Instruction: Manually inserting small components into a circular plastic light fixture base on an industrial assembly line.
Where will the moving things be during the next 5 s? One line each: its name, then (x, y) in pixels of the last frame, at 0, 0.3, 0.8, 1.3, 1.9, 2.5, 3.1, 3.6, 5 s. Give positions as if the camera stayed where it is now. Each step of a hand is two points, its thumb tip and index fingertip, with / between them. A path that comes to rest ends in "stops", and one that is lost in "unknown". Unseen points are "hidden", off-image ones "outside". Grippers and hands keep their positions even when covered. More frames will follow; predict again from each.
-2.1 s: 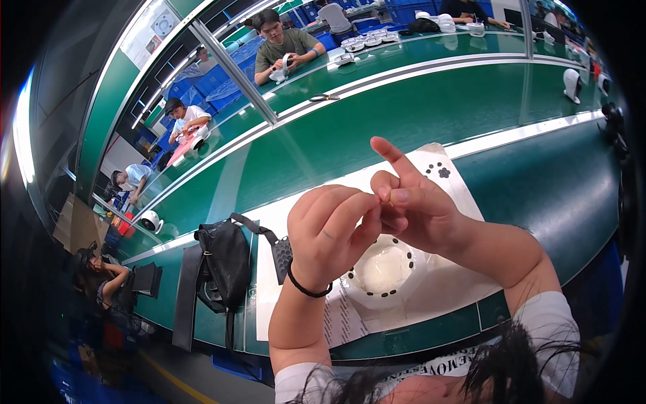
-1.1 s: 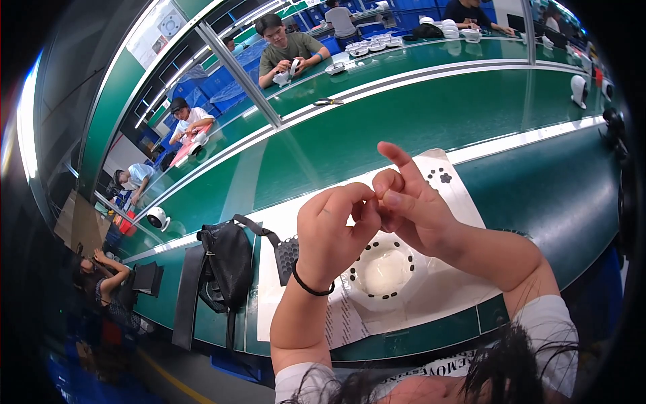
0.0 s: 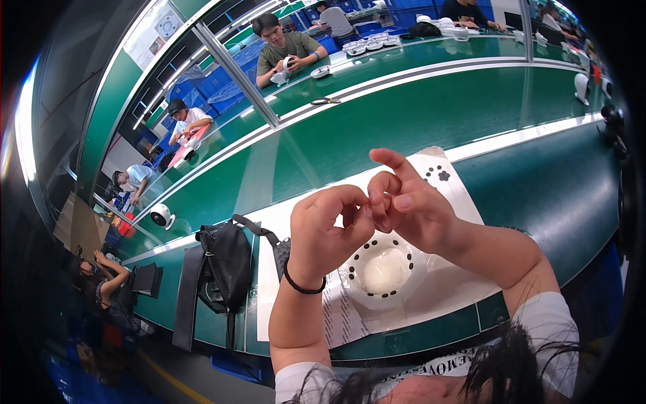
left hand: (363, 207)/(361, 202) (369, 213)/(367, 205) (375, 217)/(373, 210) (375, 211)/(376, 206) (376, 203)/(373, 198) (376, 202)/(371, 195) (377, 193)/(372, 189) stops
right hand: (399, 202)/(368, 155) (404, 200)/(369, 156) (402, 202)/(367, 159) (401, 197)/(371, 153) (395, 189)/(375, 148) (391, 186)/(374, 149) (389, 179)/(378, 149) (393, 184)/(381, 149) (396, 180)/(376, 144)

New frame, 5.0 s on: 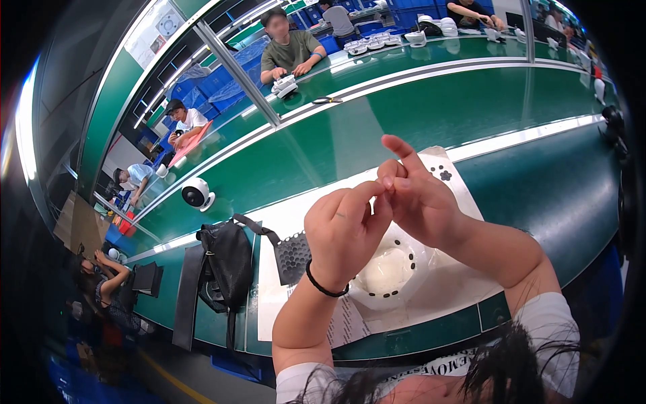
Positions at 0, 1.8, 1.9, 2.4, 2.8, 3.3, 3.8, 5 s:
right hand: (399, 179)/(379, 142) (397, 194)/(367, 159) (401, 192)/(366, 158) (404, 190)/(372, 149) (442, 187)/(410, 127) (482, 203)/(461, 153) (444, 246)/(424, 237) (429, 266)/(425, 249)

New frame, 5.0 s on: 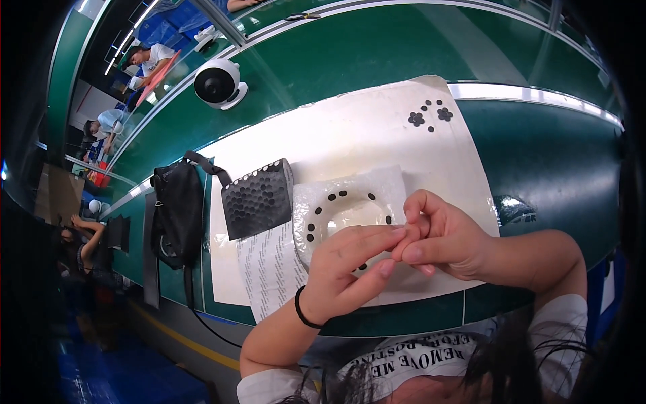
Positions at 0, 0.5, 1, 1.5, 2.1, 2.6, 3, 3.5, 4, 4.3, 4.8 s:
left hand: (388, 265)/(403, 231) (389, 266)/(403, 233) (383, 262)/(389, 234) (365, 269)/(384, 266) (373, 272)/(384, 270) (375, 258)/(383, 257) (387, 262)/(399, 240) (391, 258)/(401, 226) (389, 253)/(397, 226) stops
right hand: (411, 250)/(409, 220) (409, 254)/(410, 222) (407, 238)/(409, 207) (416, 217)/(419, 186) (414, 219)/(422, 190) (404, 208)/(412, 187) (405, 191)/(403, 170) (407, 191)/(398, 163) (411, 192)/(398, 163) unknown

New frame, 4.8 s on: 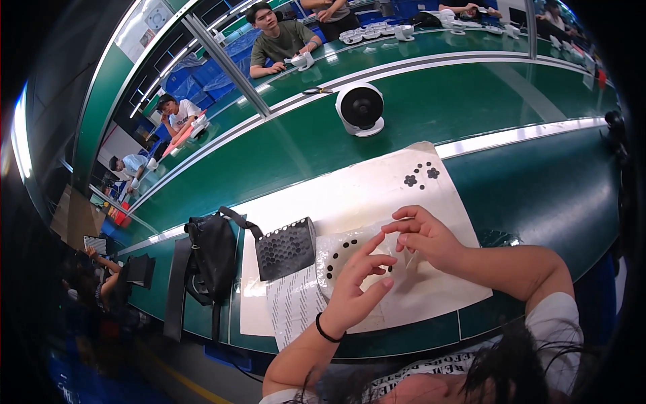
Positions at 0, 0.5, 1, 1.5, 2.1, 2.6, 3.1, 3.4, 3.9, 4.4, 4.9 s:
left hand: (390, 280)/(394, 261) (389, 280)/(392, 263) (387, 281)/(389, 264) (387, 281)/(390, 264) (391, 288)/(395, 269) (386, 282)/(384, 250) (386, 283)/(383, 250) (373, 278)/(370, 241) (359, 271)/(361, 240) unknown
right hand: (404, 238)/(393, 218) (402, 242)/(390, 221) (401, 245)/(388, 224) (398, 249)/(387, 226) (397, 253)/(384, 231) (396, 257)/(384, 232) (396, 261)/(383, 231) (395, 266)/(379, 239) (392, 276)/(375, 250) (392, 276)/(374, 246) (391, 278)/(374, 252)

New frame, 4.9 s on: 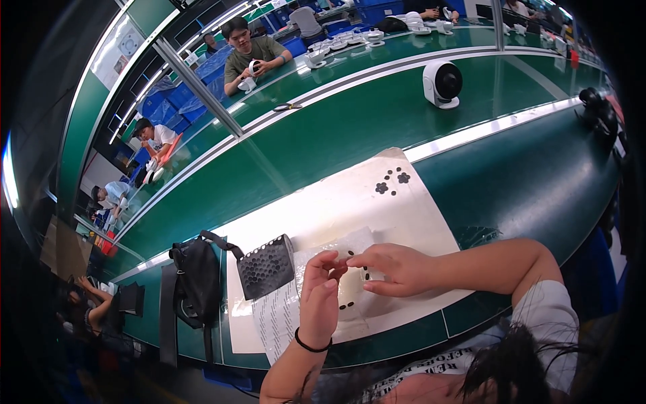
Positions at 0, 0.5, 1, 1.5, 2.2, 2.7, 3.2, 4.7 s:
left hand: (332, 283)/(334, 252) (330, 281)/(334, 255) (330, 284)/(333, 256) (324, 282)/(332, 256) (313, 274)/(324, 254) (313, 275)/(326, 259) (303, 285)/(317, 262) (314, 280)/(320, 262)
right hand: (369, 286)/(349, 262) (369, 287)/(348, 264) (370, 282)/(349, 257) (370, 285)/(350, 262) (368, 286)/(349, 264) (369, 288)/(344, 270) (365, 284)/(346, 279) (360, 285)/(341, 270)

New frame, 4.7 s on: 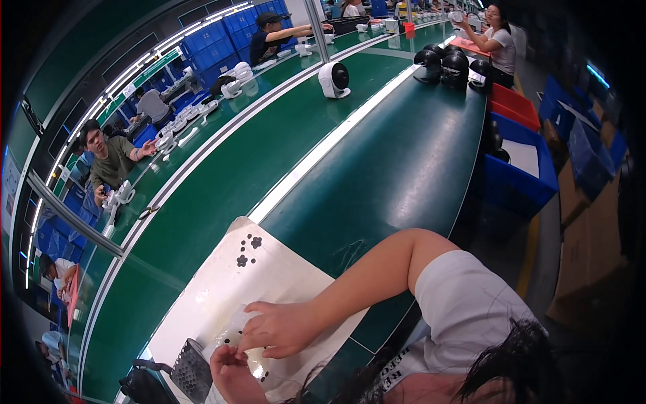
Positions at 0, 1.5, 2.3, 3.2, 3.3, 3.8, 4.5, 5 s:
left hand: (232, 366)/(228, 348) (250, 363)/(259, 352) (277, 378)/(273, 359) (283, 375)/(275, 361) (280, 377)/(272, 362) (264, 368)/(252, 366) (254, 364)/(244, 363) (250, 361)/(240, 361)
right hand: (266, 354)/(243, 350) (313, 373)/(275, 377) (308, 353)/(301, 369) (302, 353)/(299, 371) (301, 351)/(297, 369) (290, 350)/(280, 366) (284, 349)/(273, 362) (281, 350)/(268, 360)

